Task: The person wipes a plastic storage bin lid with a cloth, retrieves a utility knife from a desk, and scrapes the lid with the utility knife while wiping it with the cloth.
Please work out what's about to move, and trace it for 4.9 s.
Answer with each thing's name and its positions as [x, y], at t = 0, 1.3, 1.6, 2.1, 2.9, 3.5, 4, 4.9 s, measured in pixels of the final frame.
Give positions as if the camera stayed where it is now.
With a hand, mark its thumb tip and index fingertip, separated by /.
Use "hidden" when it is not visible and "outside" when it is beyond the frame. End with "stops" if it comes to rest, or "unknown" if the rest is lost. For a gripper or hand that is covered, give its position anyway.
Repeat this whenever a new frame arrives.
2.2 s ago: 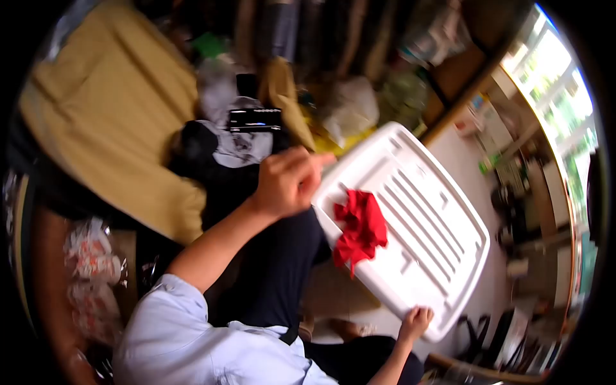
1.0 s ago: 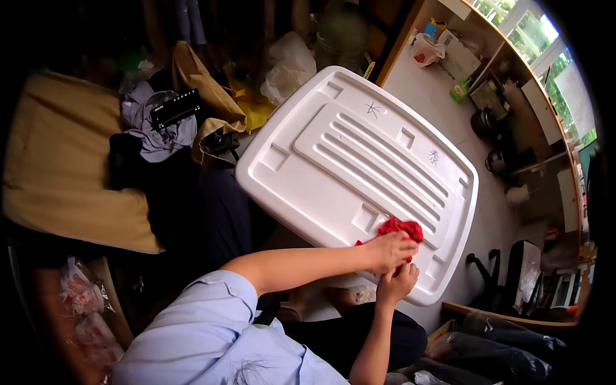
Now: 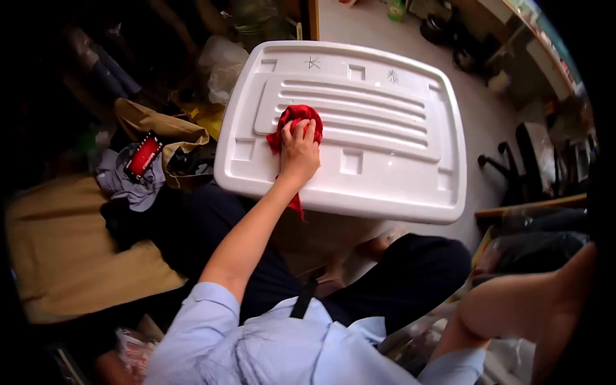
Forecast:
red cloth: [296, 125] [303, 123] [304, 124] [302, 124] [301, 124] [300, 124] [378, 143] [273, 98]
left hand: [314, 145]/[311, 122] [316, 142]/[316, 120] [314, 142]/[314, 121] [312, 142]/[313, 120] [313, 144]/[314, 123] [311, 138]/[309, 114] [368, 164]/[382, 147] [286, 106]/[283, 90]

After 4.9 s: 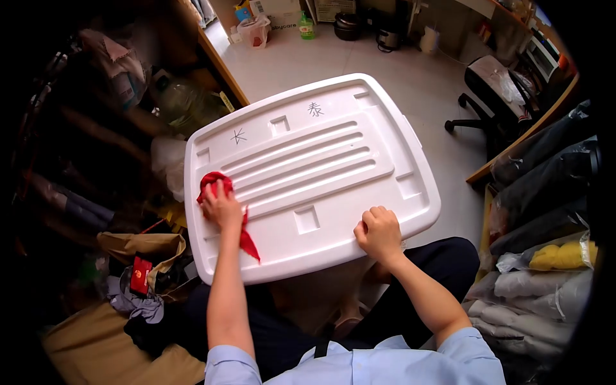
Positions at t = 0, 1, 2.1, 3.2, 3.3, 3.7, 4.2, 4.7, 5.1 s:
red cloth: [218, 193] [319, 195] [292, 219] [290, 230] [288, 231] [270, 216] [272, 229] [275, 218] [264, 229]
left hand: [233, 192]/[224, 179] [343, 217]/[336, 193] [306, 221]/[309, 211] [301, 234]/[296, 221] [302, 232]/[295, 222] [291, 221]/[293, 213] [266, 215]/[273, 204] [292, 225]/[296, 216] [268, 216]/[262, 217]

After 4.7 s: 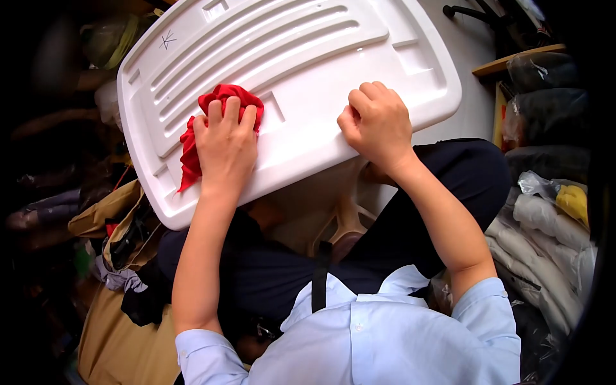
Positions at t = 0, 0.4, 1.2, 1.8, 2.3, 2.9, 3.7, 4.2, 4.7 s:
red cloth: [219, 123] [212, 141] [221, 127] [231, 124] [221, 129] [214, 145] [207, 165] [225, 144] [213, 168]
left hand: [246, 126]/[249, 112] [213, 122]/[207, 127] [245, 114]/[228, 120] [236, 119]/[236, 112] [228, 120]/[230, 111] [252, 126]/[247, 113] [230, 131]/[229, 131] [266, 126]/[265, 106] [256, 137]/[252, 130]

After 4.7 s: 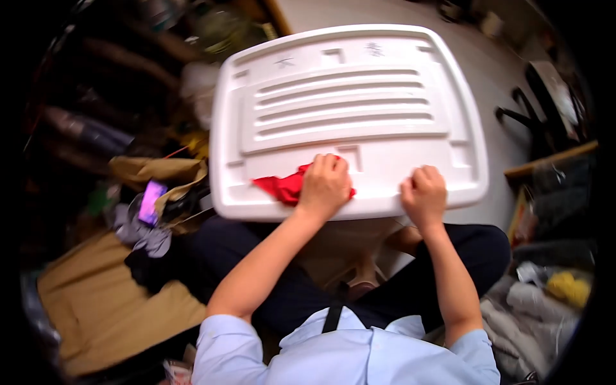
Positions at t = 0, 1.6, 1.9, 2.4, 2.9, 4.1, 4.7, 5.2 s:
red cloth: [296, 184] [232, 189] [252, 189] [246, 185] [245, 183] [246, 181] stops
left hand: [340, 175]/[340, 169] [254, 181]/[238, 173] [234, 171]/[234, 179] [226, 172]/[214, 166] [227, 164]/[205, 164] [226, 166]/[206, 162] stops

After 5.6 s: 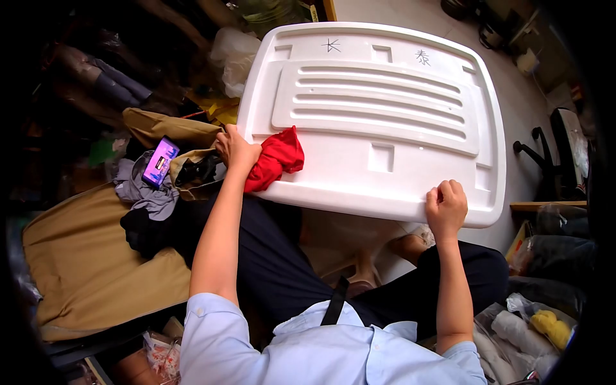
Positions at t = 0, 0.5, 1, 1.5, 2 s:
red cloth: [276, 157] [282, 161] [278, 159] [331, 159] [325, 153]
left hand: [252, 145]/[231, 129] [263, 159]/[262, 151] [277, 151]/[257, 137] [344, 161]/[333, 141] [332, 164]/[338, 148]
right hand: [436, 190]/[440, 198] [436, 190]/[440, 198] [435, 189]/[439, 197] [436, 191]/[439, 195] [401, 226]/[407, 226]

